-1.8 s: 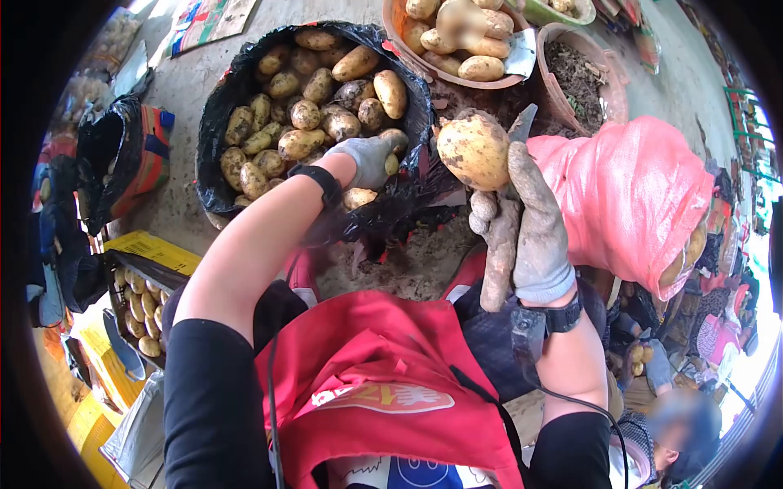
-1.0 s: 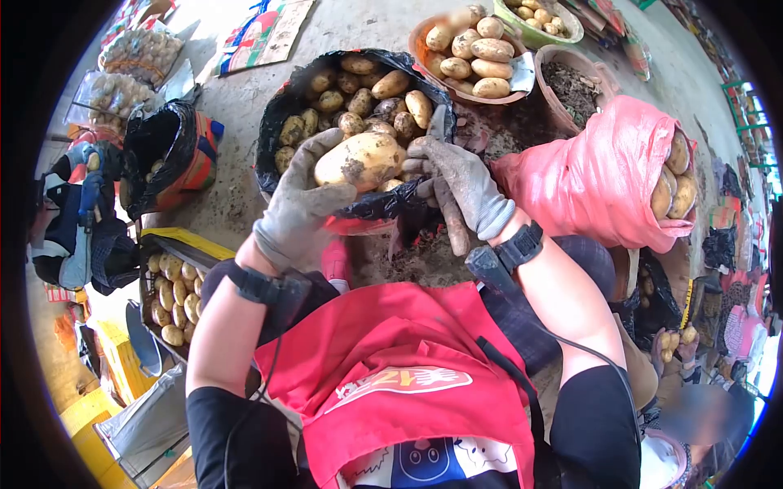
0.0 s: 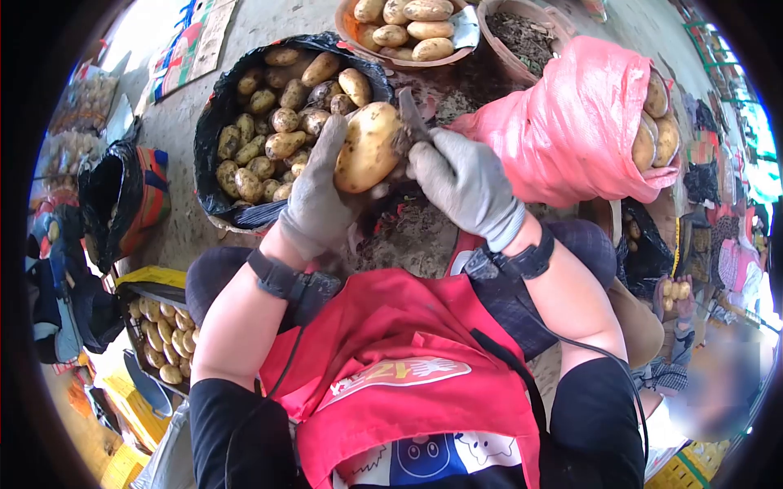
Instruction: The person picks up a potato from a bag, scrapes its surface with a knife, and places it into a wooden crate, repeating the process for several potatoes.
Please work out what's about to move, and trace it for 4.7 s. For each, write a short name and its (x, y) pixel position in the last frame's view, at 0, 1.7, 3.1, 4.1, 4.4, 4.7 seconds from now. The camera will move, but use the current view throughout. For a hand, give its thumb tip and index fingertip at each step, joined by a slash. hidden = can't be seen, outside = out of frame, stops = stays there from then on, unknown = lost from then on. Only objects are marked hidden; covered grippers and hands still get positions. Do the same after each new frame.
small knife: (412, 122) (388, 192) (401, 174) (395, 158) (390, 166) (389, 157)
large yellow potato: (368, 147) (373, 152) (372, 157) (362, 150) (354, 128) (112, 319)
left hand: (351, 154)/(374, 120) (362, 156)/(380, 129) (350, 133)/(394, 144) (379, 182)/(369, 136) (301, 110)/(355, 101) (89, 362)/(89, 316)
right hand: (410, 157)/(423, 165) (404, 202)/(426, 202) (405, 180)/(430, 181) (400, 183)/(426, 189) (392, 189)/(407, 191) (392, 170)/(395, 189)

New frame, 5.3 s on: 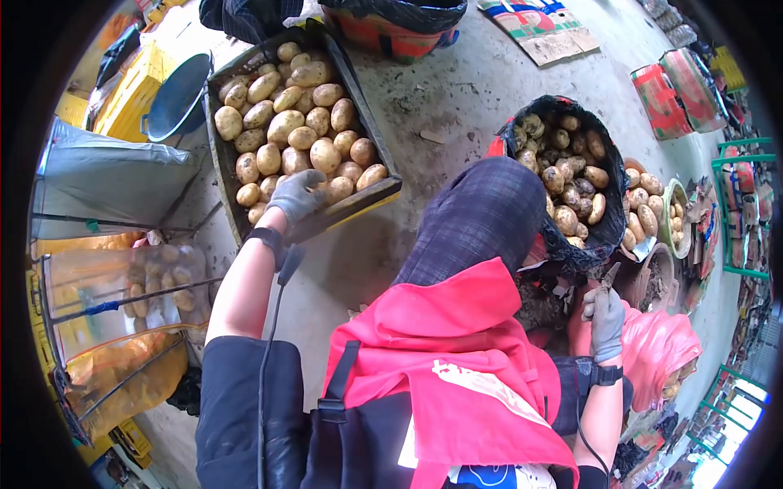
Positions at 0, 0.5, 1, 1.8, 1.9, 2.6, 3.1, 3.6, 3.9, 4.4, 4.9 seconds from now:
small knife: (607, 281) (599, 266) (596, 274) (590, 240) (587, 236) (585, 237) (617, 267) (679, 279) (671, 280) (662, 267) hidden
large oblong potato: (595, 176) (595, 176) (595, 176) (595, 176) (595, 176) (595, 176) (595, 176) (595, 176) (595, 176) (603, 182) (611, 189)
pale oval potato: (228, 122) (228, 122) (228, 122) (228, 122) (228, 122) (248, 108) hidden hidden hidden hidden hidden
left hand: (328, 194)/(324, 178) (326, 193)/(328, 178) (250, 140)/(233, 132) (277, 119)/(260, 101) (275, 115)/(259, 97) (269, 127)/(269, 111) (164, 236)/(165, 232) (551, 57)/(542, 50) (596, 172)/(594, 158) (603, 190)/(600, 179) (621, 182)/(611, 177)
right hand: (603, 288)/(591, 297) (598, 272)/(588, 287) (595, 282)/(585, 299) (589, 242)/(584, 264) (587, 236)/(583, 259) (582, 250)/(577, 267) (614, 276)/(607, 254) (673, 287)/(673, 266) (664, 291)/(667, 278) (653, 285)/(658, 274) (656, 292)/(658, 282)

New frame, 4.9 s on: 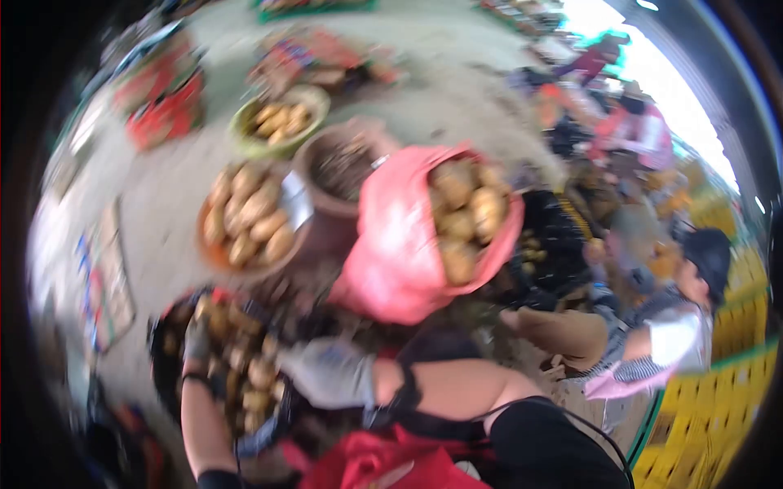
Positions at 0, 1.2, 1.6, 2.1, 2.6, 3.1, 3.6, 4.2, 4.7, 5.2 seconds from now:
small knife: hidden (289, 452) (263, 409) (268, 402) (272, 401) (275, 401) (278, 401) (264, 374) (261, 365) (247, 419)
large oblong potato: (215, 318) (262, 430) (261, 434) (257, 450) outside hidden hidden hidden hidden hidden
mud-stained potato: hidden hidden hidden hidden hidden hidden hidden (167, 346) (167, 344) (201, 411)
left hand: (204, 311)/(206, 307) (271, 455)/(242, 407) (285, 440)/(249, 418) (251, 466)/(252, 424) unknown
right hand: (298, 379)/(285, 364) (291, 454)/(301, 442) (282, 422)/(288, 415) (279, 419)/(290, 418) (283, 399)/(289, 401) (281, 418)/(294, 421) (285, 409)/(295, 415) (270, 388)/(270, 382) (266, 377)/(263, 370) (265, 428)/(274, 422)

